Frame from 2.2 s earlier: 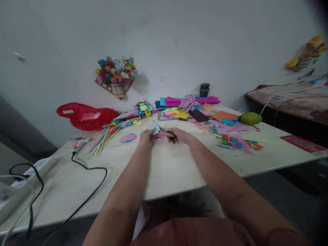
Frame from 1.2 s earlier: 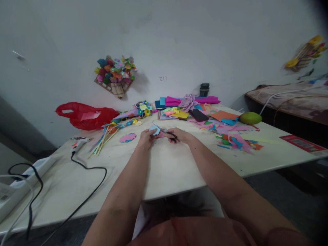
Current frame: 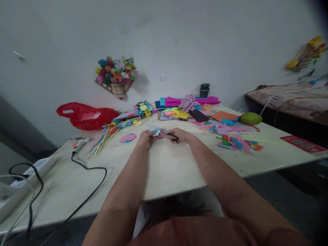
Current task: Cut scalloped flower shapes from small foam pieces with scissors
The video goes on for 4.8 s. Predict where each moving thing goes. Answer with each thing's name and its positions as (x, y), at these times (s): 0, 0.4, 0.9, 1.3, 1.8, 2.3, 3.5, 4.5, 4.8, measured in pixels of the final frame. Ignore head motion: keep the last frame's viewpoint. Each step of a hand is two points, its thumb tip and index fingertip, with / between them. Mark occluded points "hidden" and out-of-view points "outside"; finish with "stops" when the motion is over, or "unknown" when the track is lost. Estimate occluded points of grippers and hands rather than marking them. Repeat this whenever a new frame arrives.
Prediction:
light blue foam flower: (155, 131) (154, 131) (155, 129) (155, 128) (157, 127) (157, 127) (163, 135) (158, 132) (155, 129)
black-handled scissors: (168, 134) (168, 134) (166, 133) (164, 131) (163, 130) (162, 130) (170, 127) (168, 127) (167, 129)
left hand: (157, 131)/(157, 130) (157, 130)/(157, 130) (157, 129)/(156, 128) (156, 128)/(156, 126) (158, 127)/(156, 128) (158, 127)/(157, 129) (164, 134)/(164, 132) (162, 130)/(159, 131) (157, 127)/(156, 128)
right hand: (165, 138)/(168, 139) (164, 138)/(167, 138) (162, 135)/(164, 137) (161, 133)/(163, 136) (160, 131)/(163, 135) (158, 131)/(161, 135) (164, 130)/(167, 125) (163, 133)/(165, 128) (162, 131)/(164, 132)

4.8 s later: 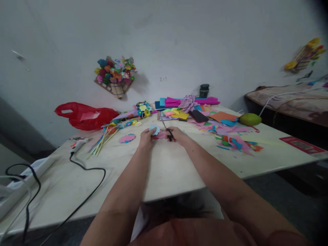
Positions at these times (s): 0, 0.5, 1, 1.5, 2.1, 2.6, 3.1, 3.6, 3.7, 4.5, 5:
right hand: (162, 132)/(164, 133) (161, 134)/(164, 137) stops

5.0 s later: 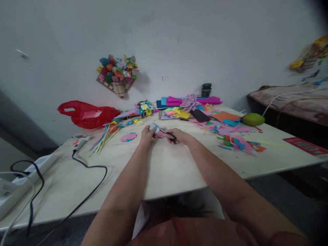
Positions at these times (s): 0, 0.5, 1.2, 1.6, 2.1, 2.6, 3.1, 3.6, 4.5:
light blue foam flower: (154, 128) (153, 128) (154, 129) (154, 129) (154, 129) (157, 128) (158, 128) (158, 128) (162, 132)
black-handled scissors: (166, 133) (166, 133) (167, 133) (167, 133) (166, 133) (165, 131) (164, 130) (163, 130) (172, 126)
left hand: (158, 127)/(154, 128) (157, 127)/(154, 128) (157, 128)/(153, 130) (157, 128)/(153, 130) (157, 127)/(154, 129) (159, 128)/(156, 129) (160, 128)/(158, 130) (160, 127)/(157, 130) (166, 131)/(162, 133)
right hand: (163, 135)/(166, 138) (162, 136)/(166, 139) (162, 136)/(165, 139) (162, 136)/(167, 139) (161, 136)/(165, 138) (161, 134)/(163, 136) (161, 134)/(162, 135) (159, 134)/(162, 135) (165, 128)/(169, 125)

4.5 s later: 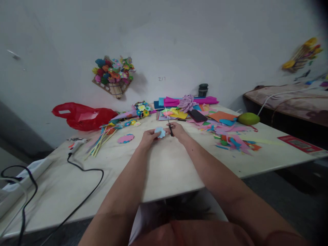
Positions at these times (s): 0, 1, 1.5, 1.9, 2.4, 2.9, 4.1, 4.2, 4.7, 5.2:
light blue foam flower: (160, 133) (160, 132) (163, 135) (160, 133) (160, 132) (157, 129) (152, 127) stops
black-handled scissors: (170, 126) (171, 125) (168, 127) (167, 128) (168, 127) (168, 127) (163, 133) stops
left hand: (163, 132)/(160, 134) (163, 132)/(159, 134) (165, 135)/(164, 133) (161, 131)/(158, 133) (163, 133)/(161, 132) (159, 130)/(156, 131) (153, 128)/(151, 128) stops
right hand: (163, 129)/(167, 126) (165, 127)/(167, 125) (165, 132)/(166, 126) (164, 133)/(165, 127) (164, 131)/(166, 125) (161, 130)/(165, 128) (158, 135)/(162, 138) stops

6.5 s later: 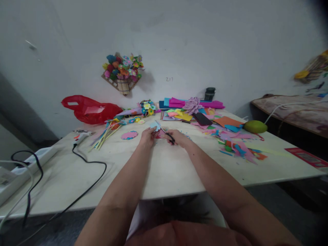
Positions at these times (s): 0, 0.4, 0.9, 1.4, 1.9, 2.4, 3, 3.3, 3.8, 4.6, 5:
light blue foam flower: (155, 126) (155, 127) (155, 127) (156, 127) (158, 127) (159, 127) (160, 129) (164, 134) (163, 132) (157, 127) (156, 127)
black-handled scissors: hidden (166, 133) (166, 133) (166, 132) (166, 131) (166, 130) (170, 128) (172, 126) (172, 127) (167, 131) (166, 131)
left hand: (157, 128)/(154, 126) (157, 128)/(155, 126) (156, 128)/(155, 126) (156, 128)/(156, 125) (158, 128)/(158, 127) (159, 128)/(158, 127) (160, 130)/(158, 129) (164, 134)/(164, 133) (164, 134)/(163, 132) (158, 129)/(155, 129) (156, 128)/(154, 128)

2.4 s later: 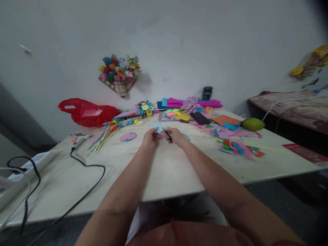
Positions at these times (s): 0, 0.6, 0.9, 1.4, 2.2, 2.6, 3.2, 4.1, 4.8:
light blue foam flower: (158, 128) (158, 130) (163, 135) (161, 133) (156, 128) stops
black-handled scissors: (165, 131) (168, 128) (171, 126) (170, 127) (165, 131) (165, 132) stops
left hand: (158, 129)/(156, 128) (158, 130)/(156, 130) (163, 135)/(163, 133) (162, 134)/(161, 132) (157, 130)/(153, 129) stops
right hand: (159, 133)/(162, 134) (162, 132)/(165, 131) (164, 129)/(167, 127) (166, 132)/(167, 128) (161, 132)/(163, 136) (160, 133)/(163, 137) stops

